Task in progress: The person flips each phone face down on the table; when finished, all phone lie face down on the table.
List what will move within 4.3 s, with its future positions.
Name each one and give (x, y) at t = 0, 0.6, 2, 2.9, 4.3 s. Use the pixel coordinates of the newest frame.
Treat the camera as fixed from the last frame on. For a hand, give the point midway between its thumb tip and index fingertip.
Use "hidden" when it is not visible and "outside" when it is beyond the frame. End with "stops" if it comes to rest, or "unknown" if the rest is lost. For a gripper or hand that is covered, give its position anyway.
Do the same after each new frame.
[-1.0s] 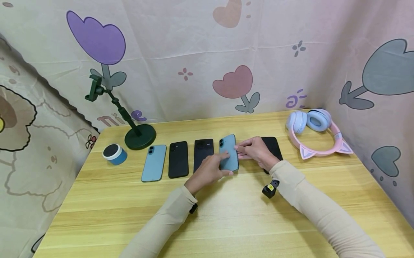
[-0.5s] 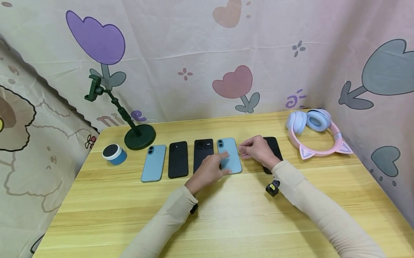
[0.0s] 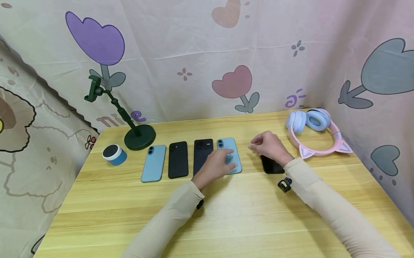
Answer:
black phone: (272, 156) (271, 155) (268, 154) (260, 152) (250, 151)
left hand: (232, 158) (250, 168) (263, 160) (254, 156) (248, 153)
right hand: (247, 146) (268, 146) (269, 154) (262, 150) (249, 147)

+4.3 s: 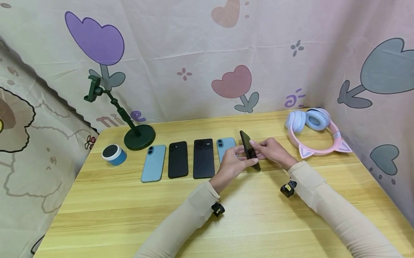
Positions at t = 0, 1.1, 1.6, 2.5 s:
left hand: (248, 153) (253, 157) (254, 160) (256, 162)
right hand: (249, 147) (250, 144) (254, 145) (260, 148)

